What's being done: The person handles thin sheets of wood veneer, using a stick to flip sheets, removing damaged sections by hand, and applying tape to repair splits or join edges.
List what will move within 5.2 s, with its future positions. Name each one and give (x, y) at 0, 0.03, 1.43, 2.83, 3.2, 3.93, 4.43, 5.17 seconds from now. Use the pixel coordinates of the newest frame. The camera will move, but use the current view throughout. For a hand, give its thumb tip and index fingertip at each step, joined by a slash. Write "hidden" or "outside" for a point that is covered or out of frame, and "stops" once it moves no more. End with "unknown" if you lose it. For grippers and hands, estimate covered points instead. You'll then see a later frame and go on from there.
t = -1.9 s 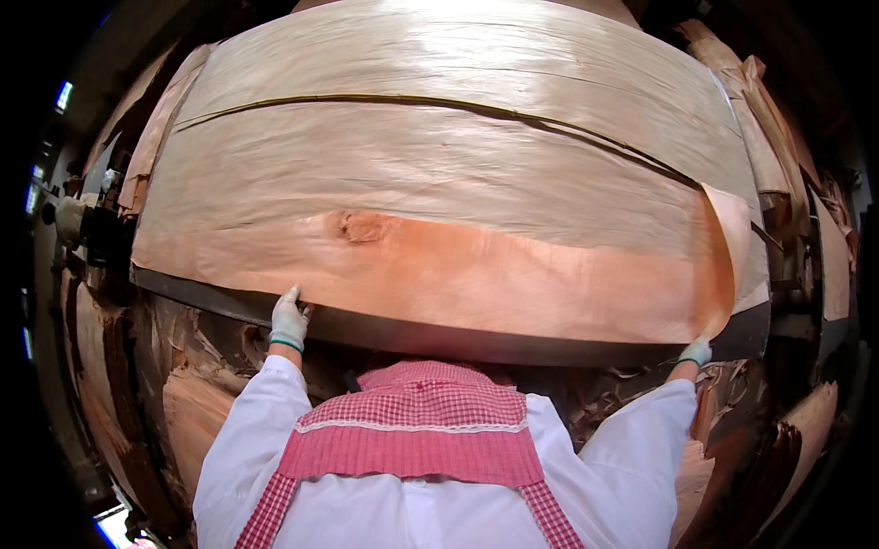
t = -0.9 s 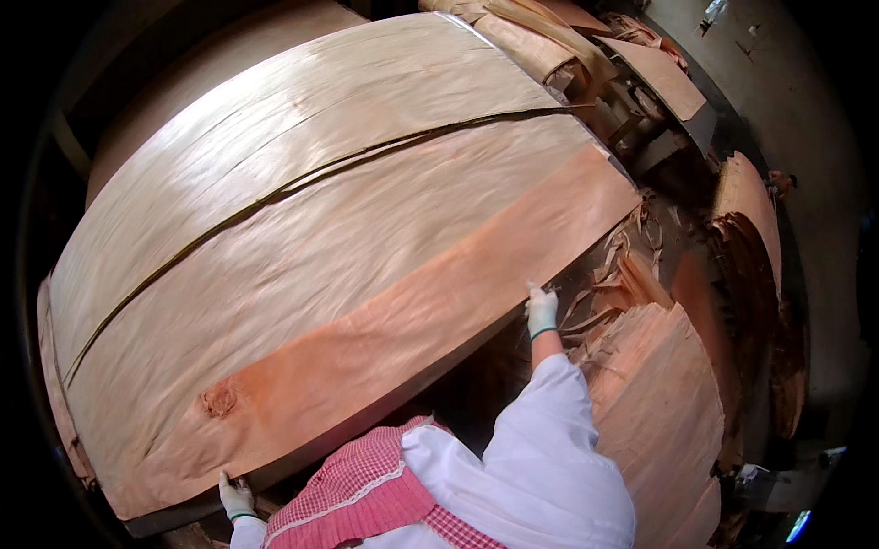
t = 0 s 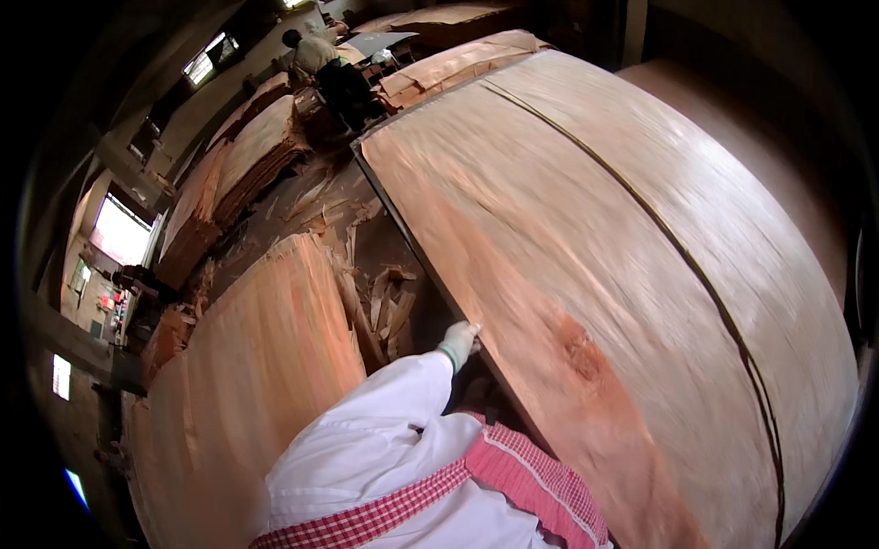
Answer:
long reddish veneer strip: (604, 425) (606, 426) (567, 420) (558, 404) stops
small dark knife: hidden hidden hidden (451, 217) (426, 218) (384, 135) (413, 173) (482, 250)
left hand: (479, 324)/(481, 329) (480, 326)/(483, 331) (463, 301)/(464, 305) (401, 238)/(404, 238) (380, 174)/(379, 172) (386, 141)/(384, 134) (395, 152)/(398, 139) (461, 228)/(474, 217)
right hand: outside outside outside (446, 222)/(454, 224) (424, 218)/(431, 220) (388, 136)/(392, 139) (413, 176)/(417, 176) (486, 254)/(489, 257)

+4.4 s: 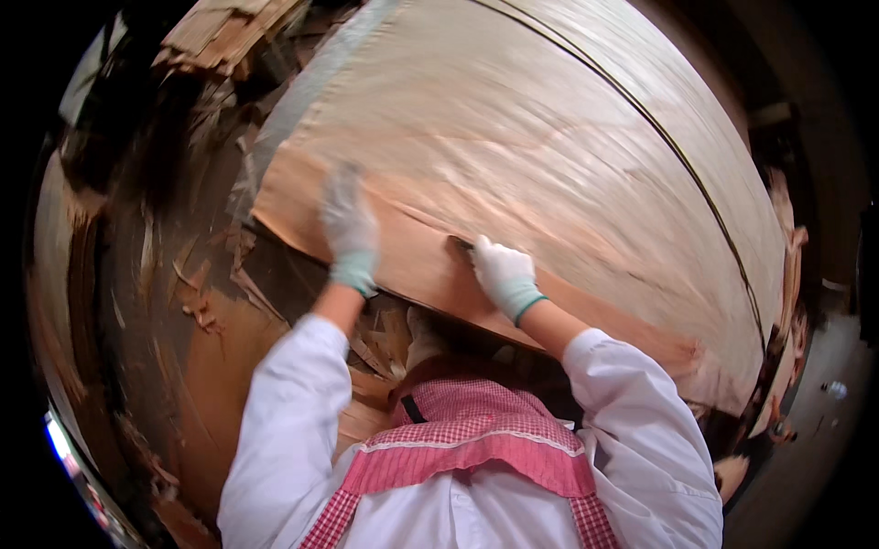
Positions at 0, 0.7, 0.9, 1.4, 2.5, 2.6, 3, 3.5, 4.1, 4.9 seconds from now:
small dark knife: (464, 246) (630, 320) (657, 335) (685, 353) (737, 378) (736, 377) (747, 378) (753, 367) (773, 369) hidden
thin reddish veneer offcut: hidden hidden hidden hidden hidden hidden hidden (742, 372) (750, 375) (777, 294)
left hand: (364, 203)/(357, 171) (600, 306)/(609, 285) (615, 312)/(625, 294) (671, 349)/(680, 336) (724, 372)/(730, 362) (732, 380)/(739, 370) (732, 380)/(737, 371) stops
right hand: (476, 256)/(484, 253) (636, 322)/(636, 321) (663, 340)/(663, 340) (690, 358)/(689, 357) (739, 380)/(739, 379) (737, 380)/(737, 378) (748, 382)/(748, 380) (751, 374)/(753, 367) (773, 369)/(774, 366) (743, 387)/(743, 383)

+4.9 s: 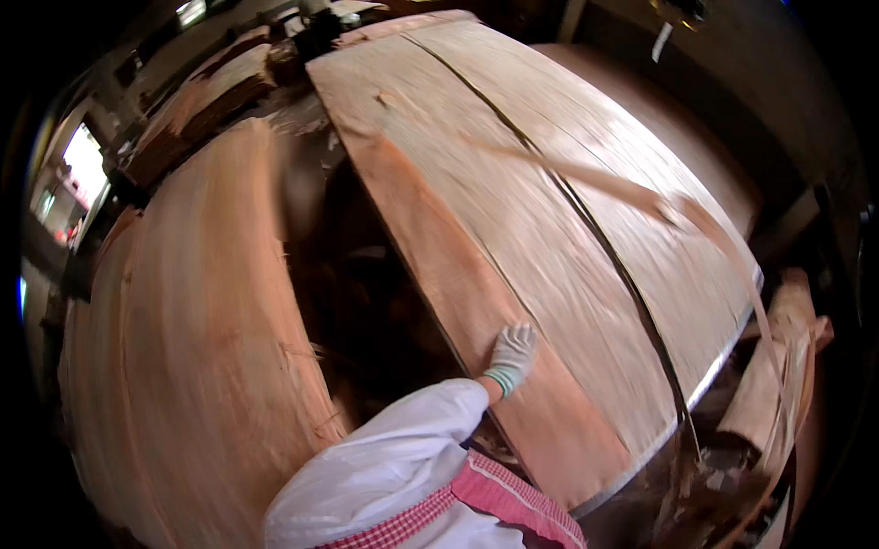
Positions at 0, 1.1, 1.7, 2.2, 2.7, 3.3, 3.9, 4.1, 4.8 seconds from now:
long bamboo stick: (556, 178) (556, 178) (662, 282) (537, 142) stops
small dark knife: hidden outside (678, 499) (708, 408) (669, 365) (712, 355) (750, 344) (761, 324) (704, 348)
white tape strip: hidden hidden hidden hidden hidden hidden (719, 365) (721, 344) (674, 396)
left hand: (523, 342)/(524, 330) (620, 445)/(638, 414) (707, 404)/(707, 411) (703, 374)/(698, 378) (688, 425)/(681, 424) (733, 382)/(729, 375) (708, 373)/(708, 373) (687, 359)/(684, 358) (665, 425)/(663, 427)
right hand: (614, 477)/(619, 473) outside (678, 494)/(674, 504) (708, 410)/(705, 403) (672, 373)/(668, 368) (746, 370)/(739, 367) (747, 347)/(746, 345) (756, 324)/(755, 319) (703, 350)/(699, 345)

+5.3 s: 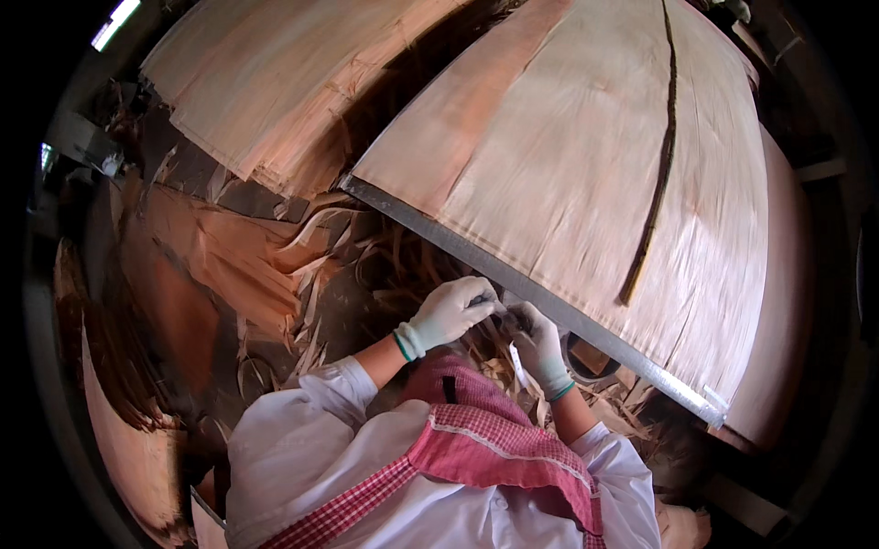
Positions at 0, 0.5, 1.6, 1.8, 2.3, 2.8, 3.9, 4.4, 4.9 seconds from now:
small dark knife: (515, 320) (484, 191) (520, 175) (452, 222) (310, 147) (291, 85) outside outside outside
white tape strip: (514, 354) (488, 261) (433, 267) (419, 269) (321, 164) (269, 107) outside outside outside
left hand: (489, 300)/(487, 294) (444, 217)/(445, 200) (348, 161)/(351, 156) (291, 239)/(294, 237) (250, 188)/(258, 193) (246, 182)/(253, 182) outside outside outside
right hand: (508, 321)/(509, 314) (470, 195)/(474, 202) (497, 147)/(499, 151) (440, 206)/(440, 209) (303, 145)/(305, 148) (281, 86)/(285, 92) outside outside outside

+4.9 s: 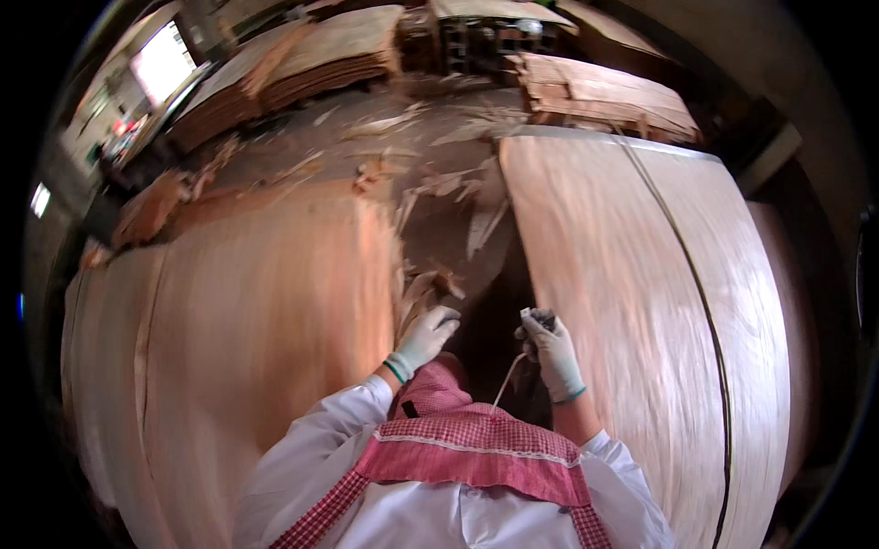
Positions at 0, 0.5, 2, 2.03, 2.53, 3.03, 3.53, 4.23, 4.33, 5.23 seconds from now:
small dark knife: (538, 329) (548, 226) (541, 179) (542, 177) (553, 176) (578, 292) (570, 384) (594, 482) (591, 514) outside
white tape strip: (511, 371) (522, 243) (523, 186) (522, 185) (532, 226) (541, 279) (545, 377) (591, 469) (588, 504) outside
left hand: (456, 322)/(457, 315) (522, 145)/(522, 143) (535, 158)/(546, 148) (536, 157)/(547, 149) (541, 167)/(544, 156) (565, 263)/(588, 266) (556, 302)/(561, 309) (603, 448)/(614, 460) (602, 456)/(612, 465) outside
right hand: (530, 314)/(529, 320) (554, 205)/(551, 209) (548, 160)/(546, 167) (549, 158)/(547, 165) (549, 175)/(553, 183) (579, 280)/(574, 285) (573, 369)/(567, 376) (598, 477)/(591, 485) (601, 497)/(591, 503) outside

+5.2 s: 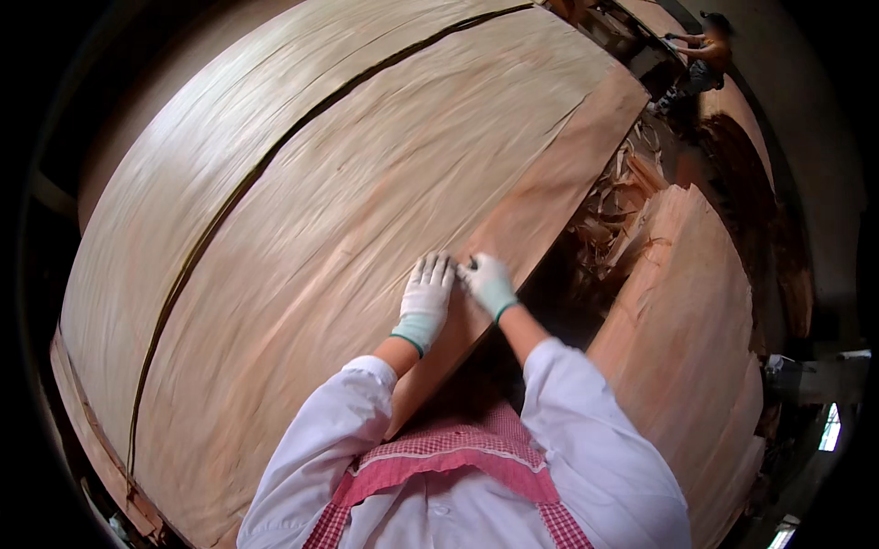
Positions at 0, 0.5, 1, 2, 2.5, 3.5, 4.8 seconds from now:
long reddish veneer strip: (439, 350) (439, 350) (439, 350) (439, 350) (571, 167) (580, 134) (596, 133)
large pale veneer sheet: (295, 206) (295, 206) (295, 206) (295, 206) (295, 206) (501, 79) (555, 39)
small dark knife: (471, 264) (557, 181) (556, 171) (607, 156) (613, 165) (573, 132) (665, 199)
white tape strip: (461, 269) (544, 182) (548, 177) hidden hidden hidden hidden
left hand: (443, 287)/(447, 259) (524, 211)/(519, 174) (537, 172)/(533, 153) (562, 128)/(564, 113) (596, 177)/(589, 154) (590, 105)/(587, 104) (627, 150)/(619, 143)
right hand: (455, 266)/(464, 270) (542, 180)/(548, 185) (546, 164)/(549, 171) (595, 152)/(598, 159) (606, 150)/(607, 154) (577, 133)/(571, 128) (654, 198)/(655, 204)

